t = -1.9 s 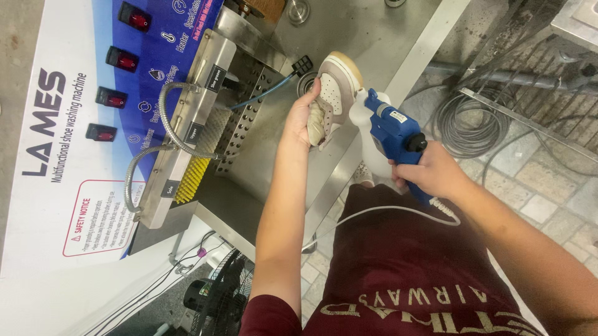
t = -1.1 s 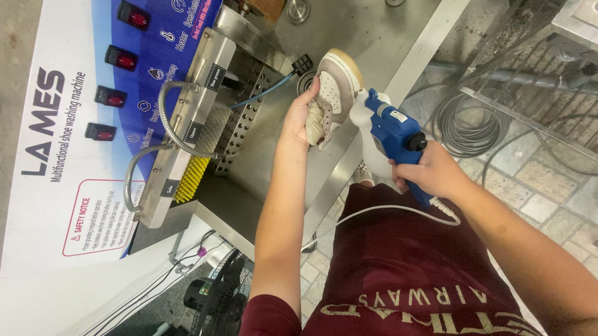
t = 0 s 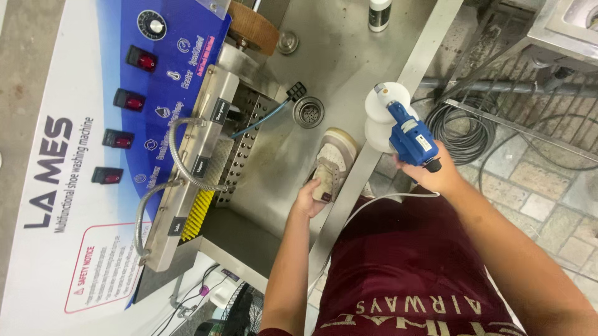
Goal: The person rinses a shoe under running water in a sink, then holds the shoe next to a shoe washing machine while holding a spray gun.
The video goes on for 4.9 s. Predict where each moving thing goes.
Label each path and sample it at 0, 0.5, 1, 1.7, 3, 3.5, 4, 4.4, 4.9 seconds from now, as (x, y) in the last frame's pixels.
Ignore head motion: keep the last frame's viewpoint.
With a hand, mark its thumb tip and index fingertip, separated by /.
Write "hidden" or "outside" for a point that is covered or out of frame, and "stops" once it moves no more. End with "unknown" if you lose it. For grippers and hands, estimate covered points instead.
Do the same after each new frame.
beige and white sneaker: (333, 164) (328, 131) (331, 91) (324, 96) (326, 98) (325, 99) (316, 95) (318, 92) (321, 92)
blue spray gun with white bottle: (406, 136) (420, 133) (444, 144) (457, 142) (453, 146) (450, 146) (450, 148) (449, 146) (446, 141)
left hand: (320, 177)/(332, 172) (335, 134)/(329, 125) (333, 90)/(324, 80) (329, 94)/(315, 87) (332, 97)/(320, 89) (332, 98)/(318, 90) (306, 89)/(302, 83) (303, 87)/(305, 82) (308, 86)/(310, 81)
right hand: (403, 166)/(398, 150) (409, 164)/(410, 145) (460, 180)/(457, 162) (476, 179)/(472, 161) (475, 181)/(469, 165) (471, 180)/(466, 165) (471, 183)/(466, 164) (470, 181)/(465, 166) (467, 177)/(459, 164)

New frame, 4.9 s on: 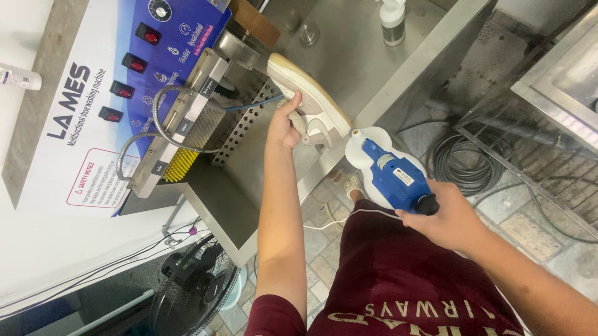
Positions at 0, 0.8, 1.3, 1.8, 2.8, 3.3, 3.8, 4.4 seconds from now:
beige and white sneaker: (311, 101) (309, 103) (307, 111) (304, 101) (319, 85) (320, 88) (322, 89) (325, 93)
blue spray gun with white bottle: (394, 177) (394, 177) (405, 180) (412, 180) (400, 179) (399, 180) stops
left hand: (297, 94)/(305, 88) (294, 97)/(304, 92) (301, 131)/(303, 117) (320, 116)/(305, 109) (315, 107)/(301, 90) (318, 110)/(303, 91) (320, 112)/(307, 94) (322, 115)/(311, 97)
right hand: (399, 216)/(402, 202) (401, 214)/(406, 201) (411, 215)/(412, 200) (417, 217)/(418, 206) (408, 218)/(412, 206) (406, 217)/(412, 207) (404, 215)/(408, 205) (403, 213)/(407, 201)

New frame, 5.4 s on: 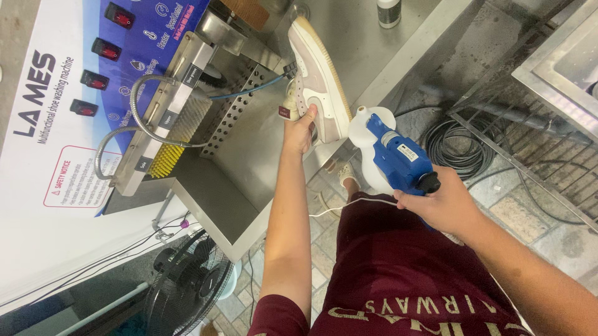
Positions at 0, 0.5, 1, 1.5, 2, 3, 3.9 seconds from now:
beige and white sneaker: (318, 82) (322, 93) (327, 111) (331, 103) (329, 101) (331, 100) (326, 94)
blue spray gun with white bottle: (396, 157) (404, 164) (411, 170) (403, 170) (401, 168) stops
left hand: (316, 106)/(305, 88) (315, 103)/(306, 89) (321, 115)/(324, 111) (326, 103)/(324, 94) (326, 101)/(323, 92) (327, 102)/(324, 92) (333, 106)/(327, 93)
right hand: (397, 197)/(400, 185) (408, 202)/(409, 193) (415, 206)/(417, 195) (409, 207)/(410, 195) (406, 204)/(409, 192) stops

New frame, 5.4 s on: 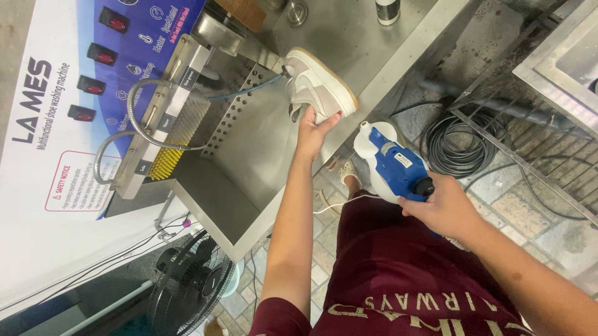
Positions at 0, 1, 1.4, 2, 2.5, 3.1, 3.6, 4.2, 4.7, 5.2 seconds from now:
beige and white sneaker: (319, 86) (317, 78) (315, 76) (315, 76) (313, 74) (312, 70) (313, 69) stops
left hand: (338, 117)/(331, 105) (340, 120)/(334, 104) (340, 121)/(335, 106) (340, 124)/(336, 108) (339, 123)/(334, 107) (339, 125)/(336, 111) (340, 126)/(338, 114) (342, 127)/(340, 113) stops
right hand: (402, 202)/(406, 191) (401, 202)/(404, 188) (400, 200)/(404, 185) (401, 200)/(404, 186) (400, 201)/(403, 184) (399, 200)/(403, 183) (399, 198)/(403, 176) (400, 198)/(403, 180) stops

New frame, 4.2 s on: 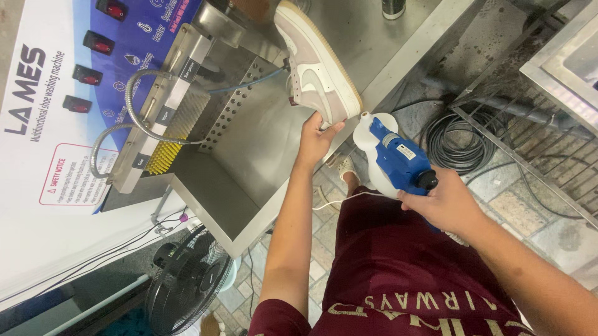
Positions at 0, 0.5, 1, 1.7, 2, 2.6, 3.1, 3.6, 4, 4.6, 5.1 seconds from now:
beige and white sneaker: (317, 64) (318, 64) (319, 64) (319, 67) (311, 76) (326, 102) (325, 105) (329, 90) (328, 96) stops
blue spray gun with white bottle: (396, 157) (396, 155) (397, 157) (399, 157) (409, 157) (407, 164) (398, 184) (386, 182) (378, 194) (367, 195) (369, 194)
left hand: (342, 124)/(340, 110) (344, 126)/(342, 111) (345, 126)/(343, 112) (342, 129)/(340, 115) (313, 133)/(314, 112) (320, 142)/(307, 139) (308, 136)/(313, 118) (317, 118)/(319, 110) stops
right hand: (401, 196)/(404, 179) (400, 193)/(403, 179) (401, 195)/(403, 180) (403, 196)/(405, 181) (408, 198)/(411, 189) (416, 202)/(417, 190) (413, 217)/(411, 199) (393, 220)/(394, 204) (386, 231)/(388, 217) (376, 231)/(378, 219) (377, 231)/(379, 223)

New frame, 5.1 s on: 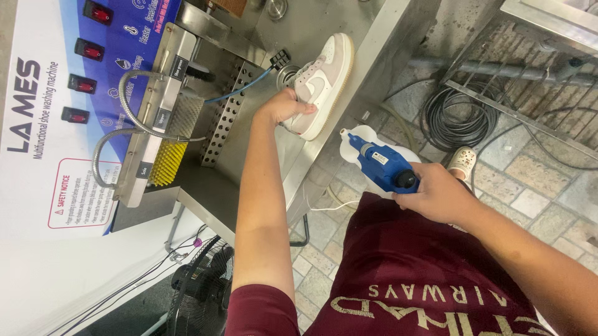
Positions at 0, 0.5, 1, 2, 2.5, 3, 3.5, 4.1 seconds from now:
beige and white sneaker: (322, 85) (322, 84) (324, 85) (324, 95) stops
blue spray gun with white bottle: (381, 163) (382, 164) (376, 167) (418, 153) (410, 158) (403, 162) (403, 159) (399, 159)
left hand: (314, 110)/(315, 103) (313, 110)/(315, 104) (313, 113)/(315, 104) (312, 131)/(312, 115) (321, 107)/(314, 90) stops
right hand: (397, 199)/(397, 191) (395, 199)/(397, 191) (391, 203)/(391, 192) (429, 190)/(430, 178) (421, 193)/(423, 176) (416, 197)/(419, 182) (412, 194)/(416, 177) (412, 194)/(416, 179)

